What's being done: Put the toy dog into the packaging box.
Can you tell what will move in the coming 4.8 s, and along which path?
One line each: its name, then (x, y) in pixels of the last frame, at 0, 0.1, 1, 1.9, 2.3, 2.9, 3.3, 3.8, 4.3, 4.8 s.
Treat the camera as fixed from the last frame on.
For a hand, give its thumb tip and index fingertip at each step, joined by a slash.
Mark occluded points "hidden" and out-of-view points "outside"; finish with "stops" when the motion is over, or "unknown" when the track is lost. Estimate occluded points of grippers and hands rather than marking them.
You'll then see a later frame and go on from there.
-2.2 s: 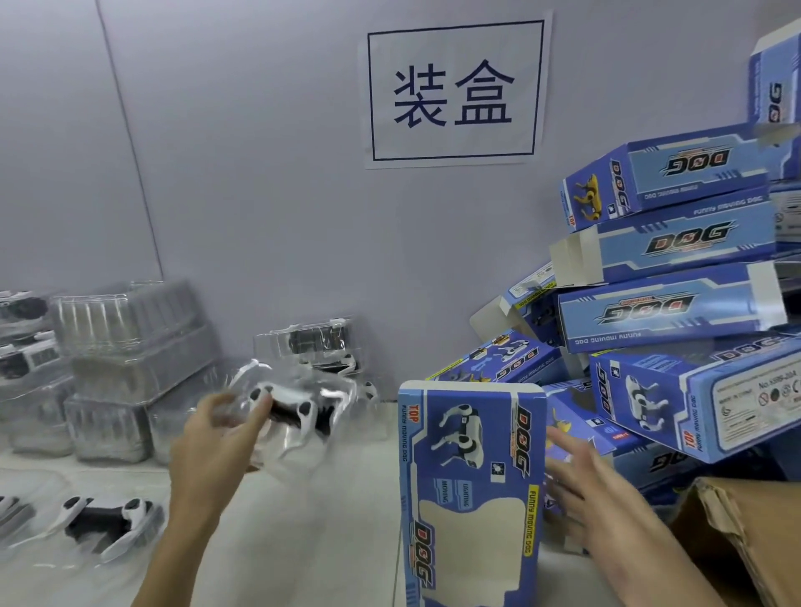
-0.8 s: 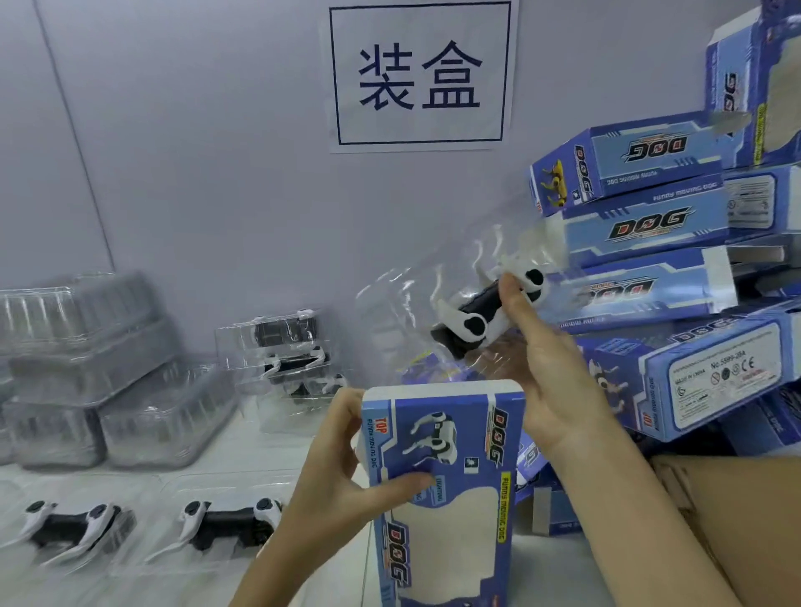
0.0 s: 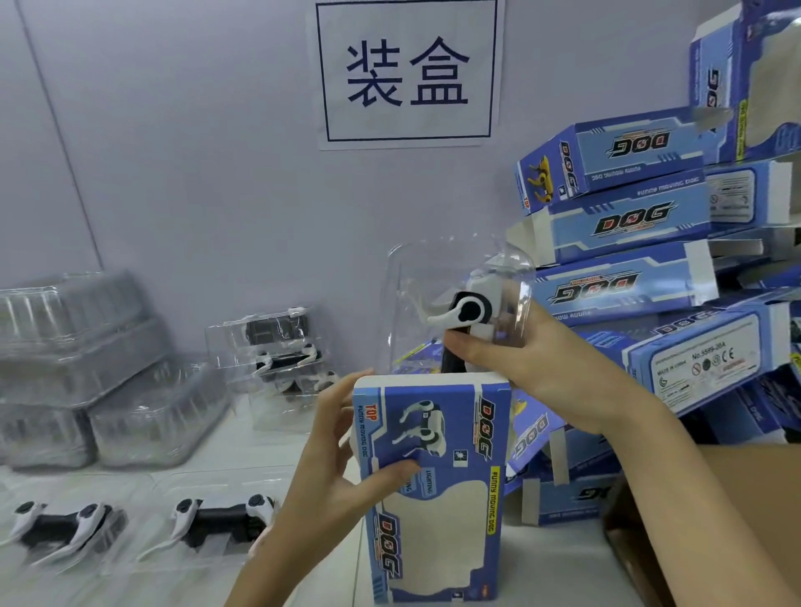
blue DOG box with white dog on flap: (432, 491) (433, 495) (427, 491) (432, 489) (420, 478) (439, 488) (442, 502) (441, 508) stops
toy dog in clear tray: (461, 319) (454, 324) (437, 381) (428, 535) (431, 485) (434, 425) (436, 438) (439, 440) hidden hidden
left hand: (415, 461)/(370, 377) (415, 459)/(376, 388) (401, 444)/(376, 395) (414, 446)/(422, 410) (384, 438)/(404, 404) (403, 431)/(341, 374) (411, 455)/(407, 403) (413, 455)/(419, 441) (399, 444)/(367, 415) (405, 453)/(404, 415)
right hand: (457, 339)/(455, 301) (451, 347)/(451, 306) (492, 424)/(474, 368) (484, 418)/(459, 387) (454, 445)/(482, 383) (432, 473)/(505, 366) (480, 476)/(506, 382) (485, 487)/(478, 440) (483, 465)/(502, 430) (481, 469)/(486, 416)

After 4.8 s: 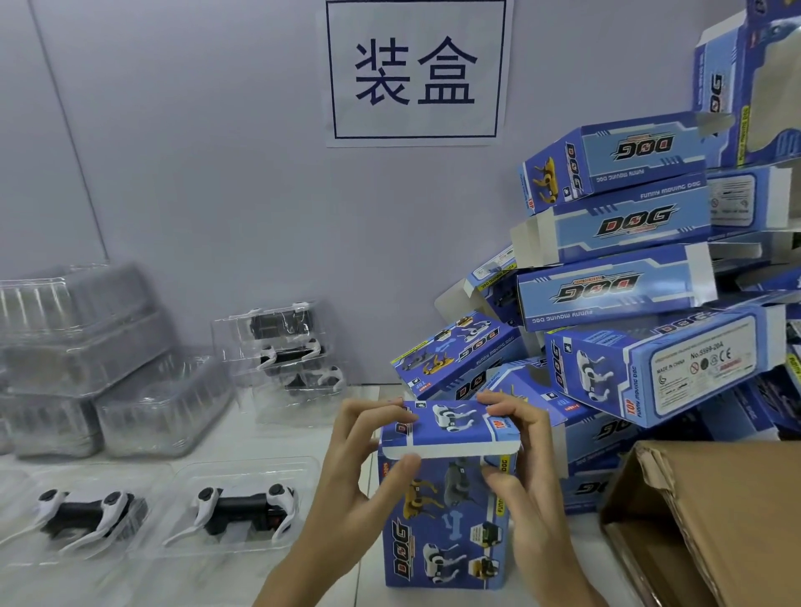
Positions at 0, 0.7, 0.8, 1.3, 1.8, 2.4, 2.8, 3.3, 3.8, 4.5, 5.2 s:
left hand: (412, 444)/(410, 408) (407, 430)/(401, 427) (408, 430)/(402, 429) (421, 435)/(405, 430) (409, 434)/(411, 417) (412, 435)/(399, 387) (391, 418)/(386, 380) (395, 433)/(395, 419) (402, 433)/(398, 429) (410, 442)/(407, 420) (385, 414)/(392, 435)
right hand: (484, 461)/(489, 410) (493, 418)/(481, 408) (490, 423)/(481, 411) (483, 424)/(479, 420) (474, 430)/(476, 434) (482, 439)/(487, 435) (483, 431)/(481, 424) (482, 457)/(482, 453) (483, 456)/(490, 459) (463, 475)/(451, 431) (474, 447)/(460, 407)

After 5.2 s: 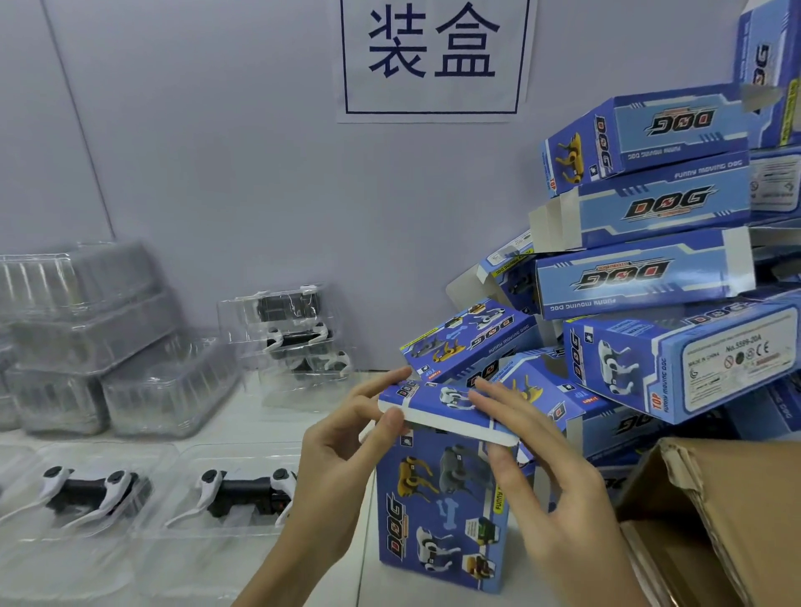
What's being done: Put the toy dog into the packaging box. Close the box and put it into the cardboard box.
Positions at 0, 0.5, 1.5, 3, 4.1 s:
blue DOG box with white dog on flap: (443, 494) (442, 497) (448, 489) (437, 415) (460, 419)
left hand: (394, 401)/(401, 423) (420, 422)/(398, 432) (391, 418)/(396, 416) (363, 451)/(329, 415) (395, 425)/(379, 387)
right hand: (489, 438)/(474, 396) (489, 434)/(496, 425) (499, 432)/(480, 420) (544, 410)/(454, 455) (527, 418)/(554, 356)

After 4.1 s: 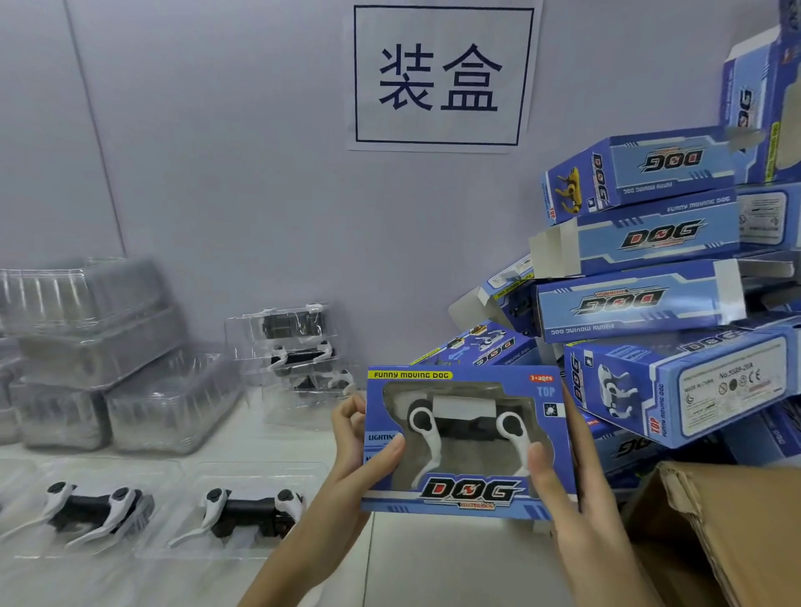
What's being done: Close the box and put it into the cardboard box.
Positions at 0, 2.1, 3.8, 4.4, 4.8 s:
blue DOG box with yellow dog on flap: (476, 367) (476, 367) (439, 474) (428, 486) (421, 481)
left hand: (403, 446)/(387, 408) (421, 479)/(396, 406) (338, 387)/(355, 390) (420, 466)/(350, 366) (404, 443)/(360, 377)
right hand: (532, 441)/(556, 381) (539, 503)/(522, 500) (455, 457)/(460, 459) (471, 524)/(475, 453) (396, 544)/(481, 437)

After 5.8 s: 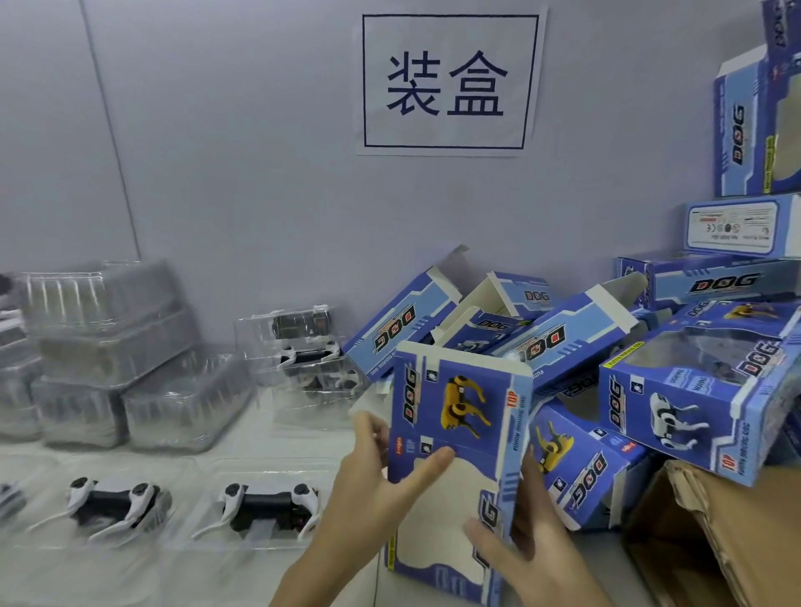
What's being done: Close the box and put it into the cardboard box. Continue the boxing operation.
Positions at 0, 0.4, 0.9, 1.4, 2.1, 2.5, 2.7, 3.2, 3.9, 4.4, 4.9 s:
blue DOG box with yellow dog on flap: (457, 476) (469, 482) (469, 480) (477, 462) (477, 462) (473, 456) (467, 460) (468, 473) (467, 472) (469, 470) (480, 476)
toy dog in clear tray: (263, 508) (263, 508) (298, 472) (353, 332) (501, 280) (562, 280) (562, 293) (525, 319) (516, 332) (506, 324) (529, 340)
left hand: (455, 452)/(403, 438) (310, 606)/(332, 436) (335, 515)/(335, 407) (374, 381)/(364, 274) (510, 373)/(536, 207) (441, 402)/(426, 356) (456, 447)/(427, 391) (465, 470)/(412, 409) (461, 460)/(415, 401) (464, 455)/(421, 401) (478, 464)/(445, 415)
right hand: (455, 529)/(499, 441) (467, 531)/(502, 453) (509, 476)/(519, 423) (600, 412)/(608, 391) (511, 271)/(533, 264) (599, 286)/(602, 276) (600, 303)/(582, 296) (568, 325)/(560, 263) (504, 351)/(445, 272) (489, 340)/(495, 234) (552, 358)/(535, 337)

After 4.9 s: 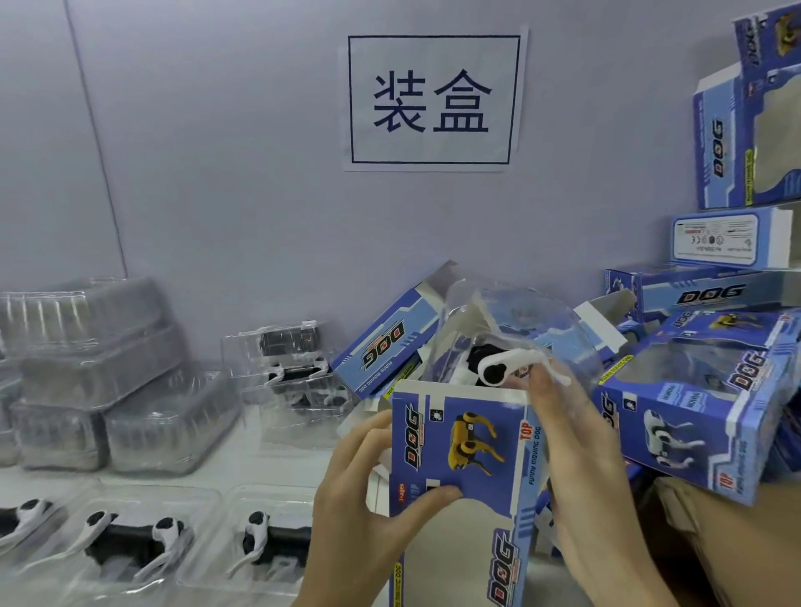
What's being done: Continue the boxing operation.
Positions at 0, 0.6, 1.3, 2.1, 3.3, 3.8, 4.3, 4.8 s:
blue DOG box with yellow dog on flap: (461, 501) (461, 502) (466, 499) (461, 503) (442, 512) (461, 527) (469, 546) (467, 559)
toy dog in clear tray: (498, 363) (496, 360) (476, 364) (454, 545) (426, 455) (464, 465) (474, 481) (468, 490)
left hand: (461, 487)/(428, 434) (448, 481)/(413, 429) (448, 481)/(418, 435) (439, 474)/(416, 419) (424, 478)/(396, 401) (434, 470)/(379, 398) (442, 490)/(449, 450) (405, 455)/(443, 452)
right hand: (531, 377)/(518, 353) (546, 382)/(520, 337) (539, 409)/(546, 347) (523, 424)/(500, 401) (518, 463)/(510, 417) (489, 497)/(530, 398) (523, 492)/(533, 447) (528, 465)/(518, 481)

